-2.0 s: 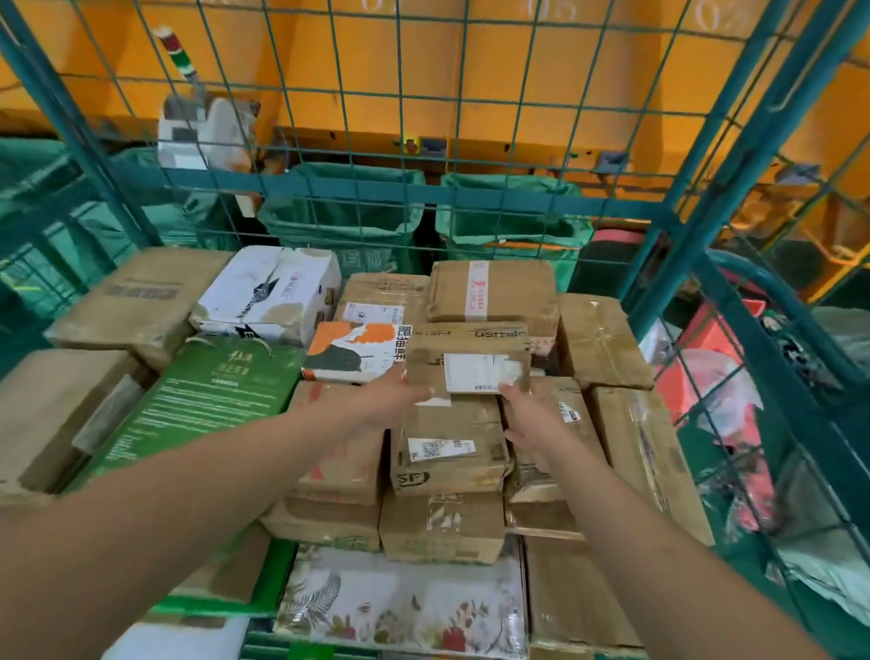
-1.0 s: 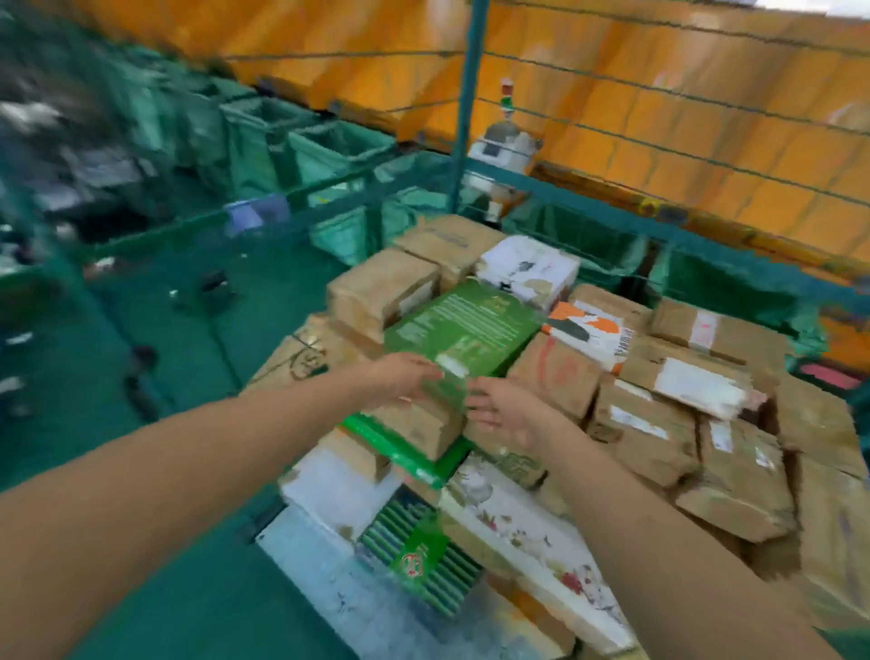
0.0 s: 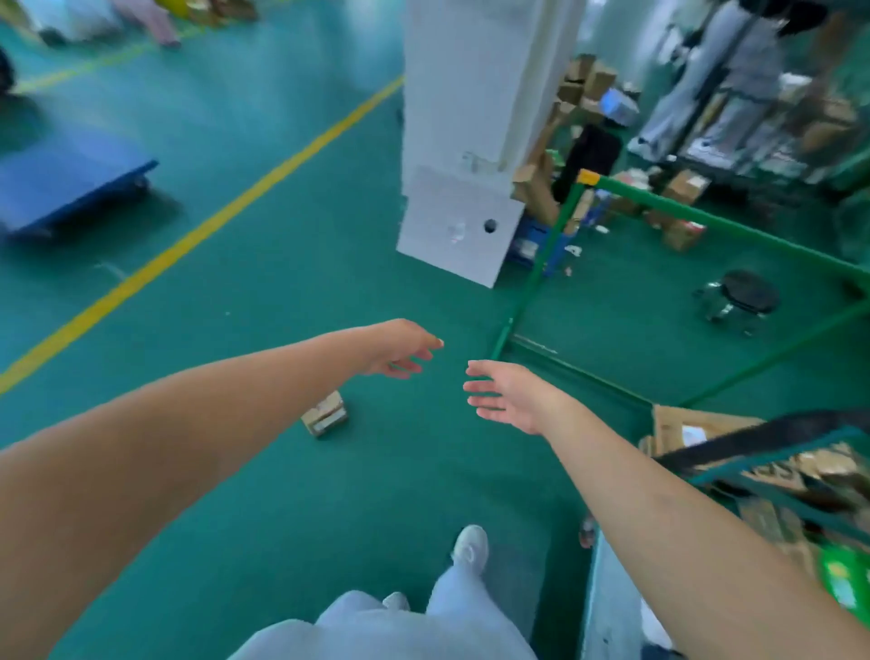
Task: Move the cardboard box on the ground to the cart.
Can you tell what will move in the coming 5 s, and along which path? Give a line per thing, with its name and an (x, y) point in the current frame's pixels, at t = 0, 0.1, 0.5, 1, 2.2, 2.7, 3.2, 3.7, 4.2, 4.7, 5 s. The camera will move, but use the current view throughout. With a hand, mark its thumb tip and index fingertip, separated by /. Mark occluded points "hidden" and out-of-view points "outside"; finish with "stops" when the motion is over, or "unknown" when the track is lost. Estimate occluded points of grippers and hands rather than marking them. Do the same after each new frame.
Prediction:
cardboard box with dark diamond sticker: (325, 414) (325, 414) (325, 414) (325, 414) (321, 409) (327, 361) (364, 313) (496, 366) (818, 617) outside outside
left hand: (441, 343)/(433, 347) (401, 333)/(394, 339) (299, 302)/(293, 312) (272, 314)/(269, 323) (311, 416)/(305, 419) (299, 337)/(307, 358) (334, 289)/(332, 315) (466, 333)/(458, 352) (835, 598)/(781, 579) outside outside
right hand: (468, 367)/(465, 378) (429, 356)/(427, 366) (343, 306)/(343, 317) (334, 304)/(338, 315) (324, 401)/(335, 396) (334, 334)/(344, 357) (369, 294)/(379, 315) (508, 356)/(510, 389) outside outside outside

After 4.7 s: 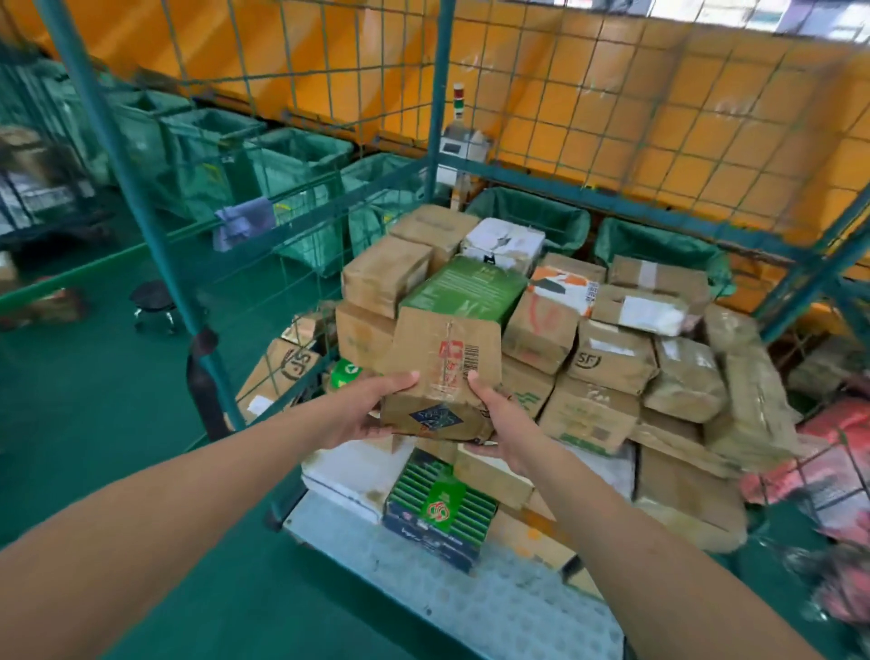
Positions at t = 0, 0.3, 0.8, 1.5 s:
cardboard box with dark diamond sticker: (442, 374) (460, 321) (484, 254) (579, 227)
left hand: (423, 375)/(408, 388) (441, 318)/(433, 333) (471, 243)/(468, 264) (559, 227)/(552, 229)
right hand: (465, 373)/(469, 389) (479, 314)/(482, 340) (501, 255)/(499, 276) (588, 230)/(598, 249)

